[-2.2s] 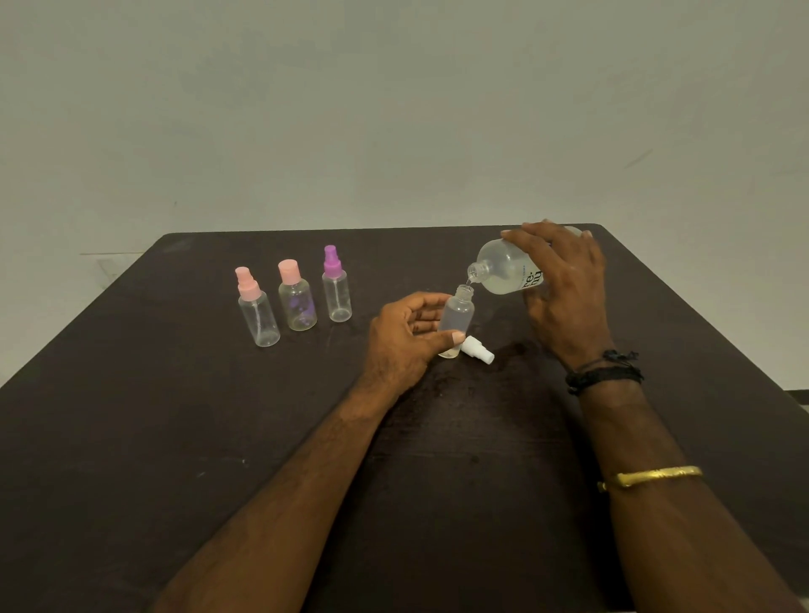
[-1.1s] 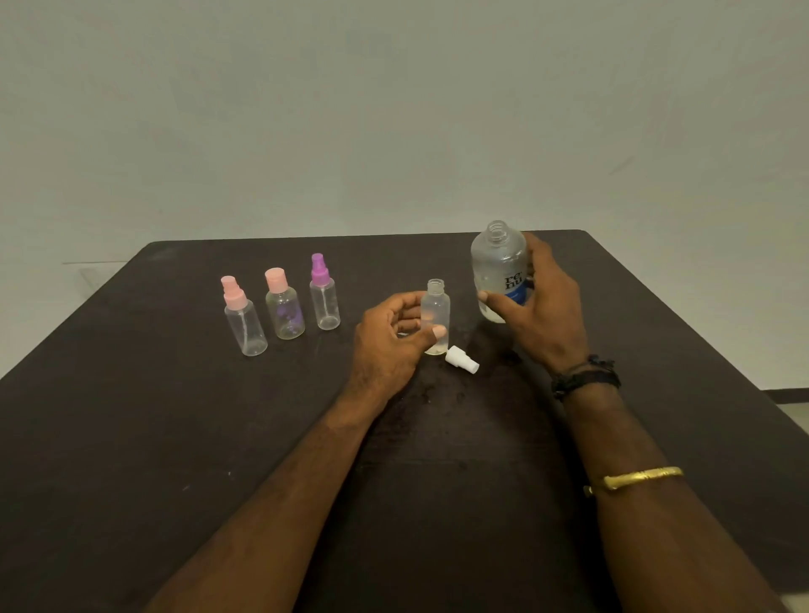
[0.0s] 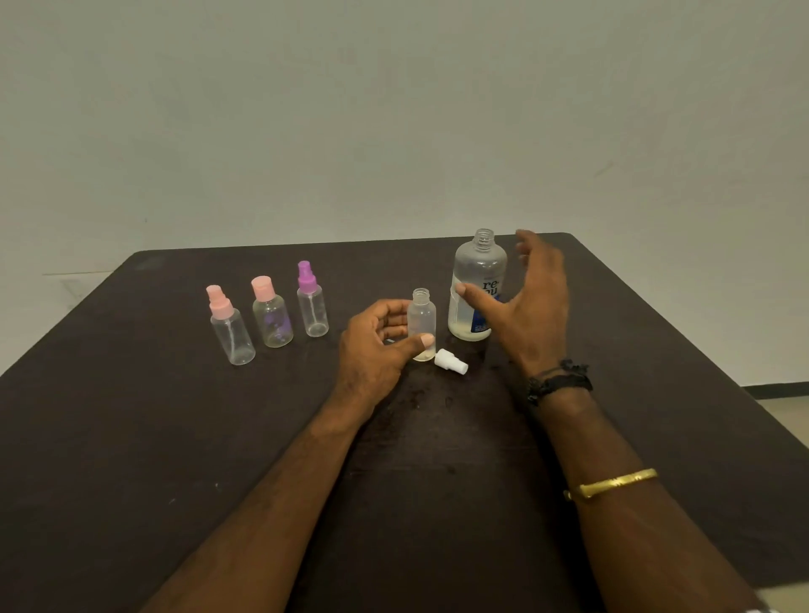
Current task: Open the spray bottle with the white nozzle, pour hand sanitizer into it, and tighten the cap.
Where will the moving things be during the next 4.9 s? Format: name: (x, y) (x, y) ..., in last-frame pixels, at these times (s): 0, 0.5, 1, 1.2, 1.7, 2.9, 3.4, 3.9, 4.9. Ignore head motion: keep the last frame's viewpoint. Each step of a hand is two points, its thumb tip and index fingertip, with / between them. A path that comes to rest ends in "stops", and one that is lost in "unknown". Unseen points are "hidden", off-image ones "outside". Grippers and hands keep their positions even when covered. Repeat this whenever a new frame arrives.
small clear spray bottle (white-nozzle type): (421, 325) (416, 324) (398, 310) (389, 312) (396, 318) (430, 337) stops
white spray nozzle with tube: (450, 363) (443, 357) (471, 309) (488, 281) (490, 270) (439, 298) (436, 298) (439, 301) (433, 301)
left hand: (430, 336)/(412, 305) (425, 334)/(408, 305) (408, 317)/(388, 290) (398, 319)/(378, 292) (408, 327)/(391, 297) (435, 348)/(427, 315) stops
right hand: (462, 284)/(518, 237) (437, 359)/(452, 344) (461, 307)/(465, 300) (484, 281)/(481, 272) (489, 274)/(483, 258) (437, 304)/(434, 276) (424, 307)/(436, 278) (416, 307)/(437, 292) (417, 311)/(424, 272)

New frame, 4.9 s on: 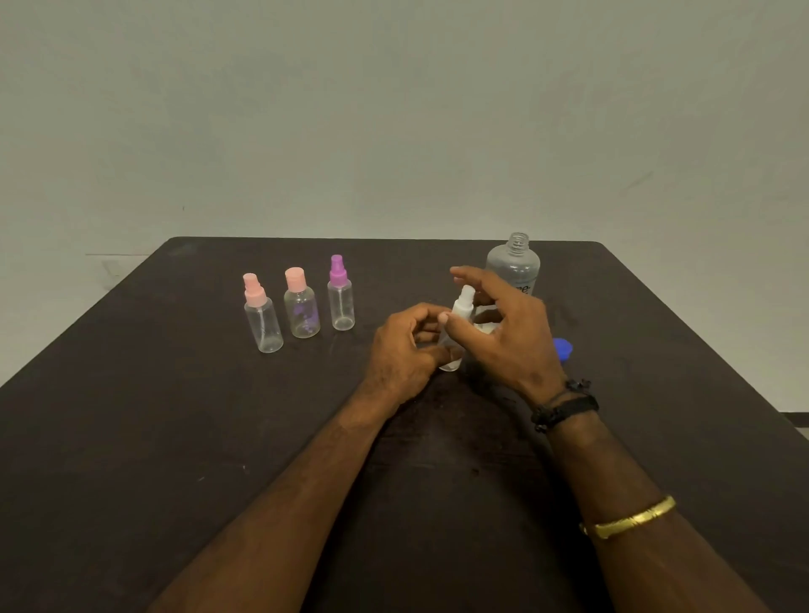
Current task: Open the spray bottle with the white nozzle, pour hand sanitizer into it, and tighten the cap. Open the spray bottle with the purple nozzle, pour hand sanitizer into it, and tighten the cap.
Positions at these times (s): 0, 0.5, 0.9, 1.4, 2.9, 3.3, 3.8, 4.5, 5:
small clear spray bottle (white-nozzle type): (453, 341) (450, 339) (449, 339) (437, 323) (375, 297) (373, 296) hidden hidden (374, 288)
white spray nozzle with tube: (464, 301) (458, 300) (458, 298) (444, 285) (382, 262) (381, 262) hidden hidden (377, 261)
small clear spray bottle (purple-nozzle type): (341, 306) (341, 306) (341, 306) (341, 306) (333, 292) (332, 289) hidden hidden (393, 305)
purple spray nozzle with tube: (338, 269) (338, 269) (338, 269) (338, 269) (331, 271) (329, 269) (326, 270) (345, 266) (403, 276)
left hand: (460, 349)/(453, 317) (455, 349)/(452, 315) (451, 347)/(448, 314) (440, 328)/(431, 300) (343, 299)/(343, 296) (340, 296)/(343, 296) (322, 288)/(330, 296) (333, 286)/(336, 284) (404, 301)/(391, 277)
right hand: (446, 310)/(456, 271) (445, 308)/(451, 281) (449, 306)/(455, 287) (428, 318)/(445, 274) (371, 290)/(389, 264) (366, 290)/(390, 261) (334, 269)/(348, 242) (343, 274)/(357, 249) (402, 288)/(413, 260)

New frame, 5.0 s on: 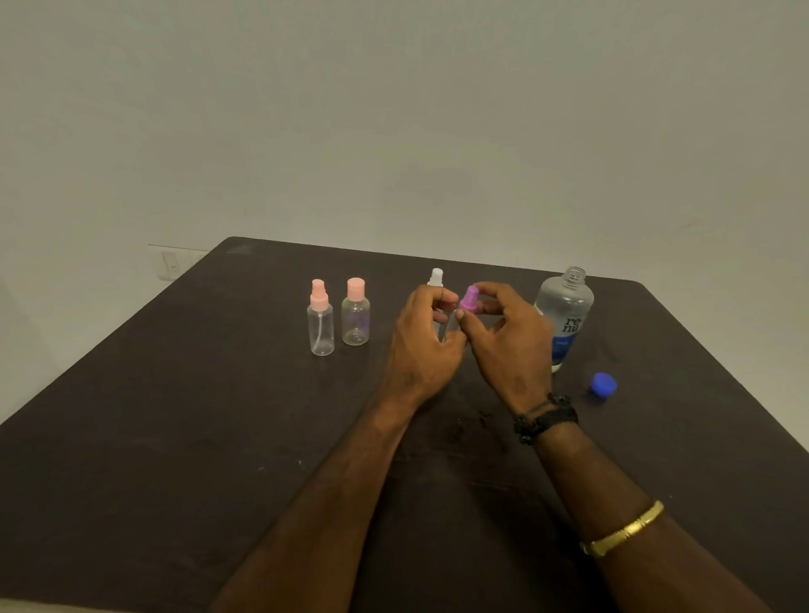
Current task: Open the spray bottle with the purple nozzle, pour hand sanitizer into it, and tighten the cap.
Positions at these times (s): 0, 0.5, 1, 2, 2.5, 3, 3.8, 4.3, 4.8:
small clear spray bottle (purple-nozzle type): (454, 326) (480, 359) (491, 363) (490, 366) (491, 362) (493, 360) (481, 347) (483, 348) (490, 355)
purple spray nozzle with tube: (469, 300) (497, 319) (504, 324) (505, 327) (513, 320) (552, 295) (563, 307) (519, 349) (503, 373)
left hand: (463, 323)/(452, 299) (496, 349)/(477, 329) (501, 360)/(487, 336) (496, 359)/(488, 335) (502, 363)/(490, 335) (504, 362)/(488, 335) (489, 346)/(469, 319) (491, 348)/(470, 320) (498, 359)/(479, 331)
right hand: (462, 311)/(475, 285) (485, 326)/(499, 310) (489, 331)/(501, 310) (479, 336)/(503, 298) (494, 327)/(517, 293) (534, 297)/(564, 268) (548, 303)/(560, 292) (510, 341)/(525, 345) (499, 366)/(517, 371)

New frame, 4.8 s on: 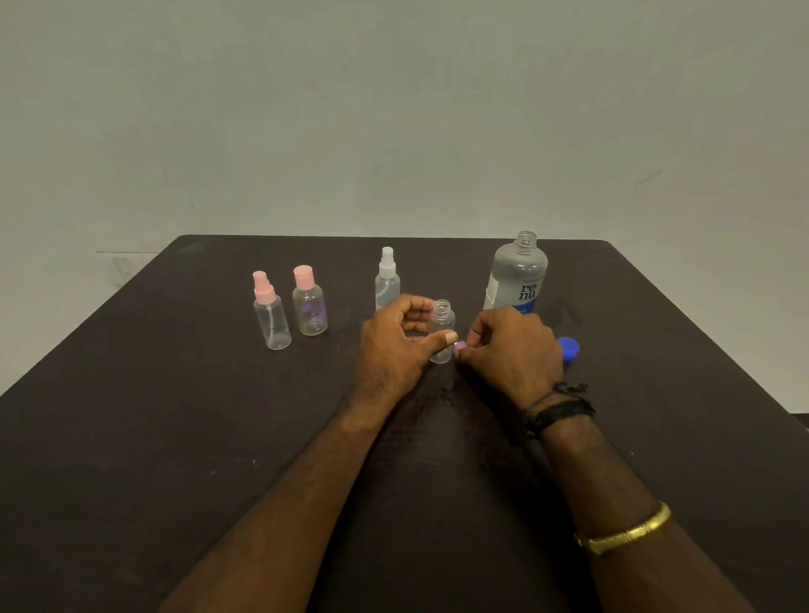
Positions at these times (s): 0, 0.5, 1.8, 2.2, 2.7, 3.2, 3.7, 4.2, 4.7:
left hand: (454, 334)/(434, 307) (455, 342)/(435, 312) (457, 339)/(440, 307) (460, 338)/(441, 305) (460, 335)/(443, 302) (460, 335)/(444, 299) (461, 336)/(445, 301) stops
right hand: (458, 340)/(475, 344) (461, 333)/(480, 334) (487, 301)/(518, 247) (500, 304)/(504, 251) (511, 307)/(497, 251) (513, 295)/(498, 251) (522, 292)/(500, 249) stops

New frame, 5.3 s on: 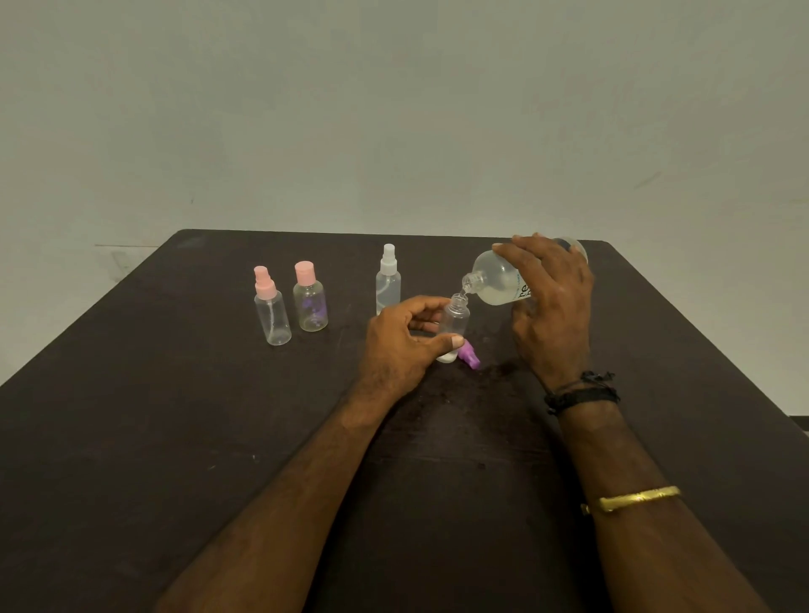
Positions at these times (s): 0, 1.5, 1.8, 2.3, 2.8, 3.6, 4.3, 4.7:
right hand: (526, 291)/(506, 246) (530, 293)/(507, 245) (531, 293)/(508, 246) (528, 292)/(505, 246) (528, 289)/(507, 245) (530, 293)/(507, 245) (517, 297)/(500, 248) (486, 296)/(521, 241)

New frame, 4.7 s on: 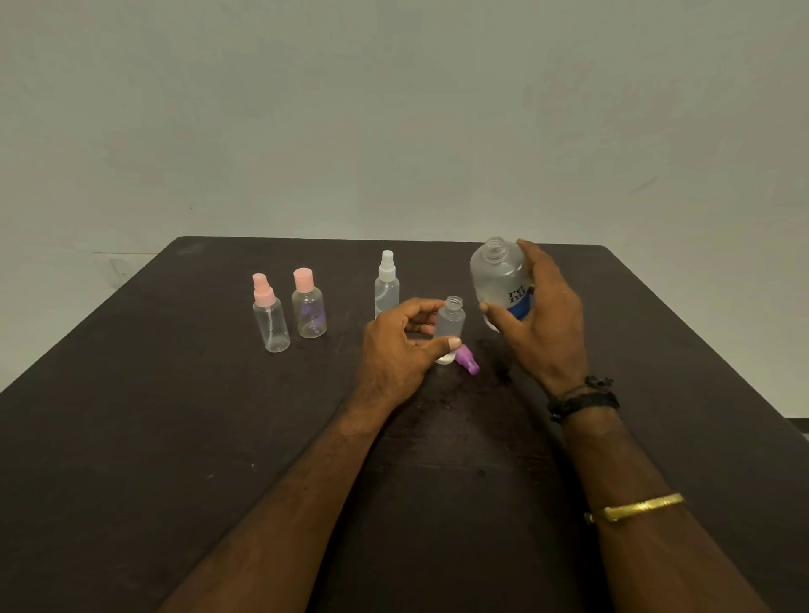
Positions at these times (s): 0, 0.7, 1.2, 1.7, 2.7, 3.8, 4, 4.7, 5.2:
small clear spray bottle (purple-nozzle type): (449, 330) (444, 329) (434, 327) (431, 326) (429, 327) (443, 338) stops
purple spray nozzle with tube: (466, 360) (466, 360) (466, 360) (462, 354) (483, 290) (459, 305) (455, 301) stops
left hand: (459, 337)/(444, 302) (453, 339)/(436, 304) (445, 334)/(427, 303) (441, 334)/(423, 304) (440, 335)/(423, 304) (451, 345)/(442, 314) (453, 343)/(440, 311) stops
right hand: (484, 302)/(519, 247) (477, 305)/(522, 259) (476, 291)/(496, 274) (451, 351)/(464, 338) (480, 294)/(475, 274) (441, 314)/(454, 293) (452, 309)/(453, 266) stops

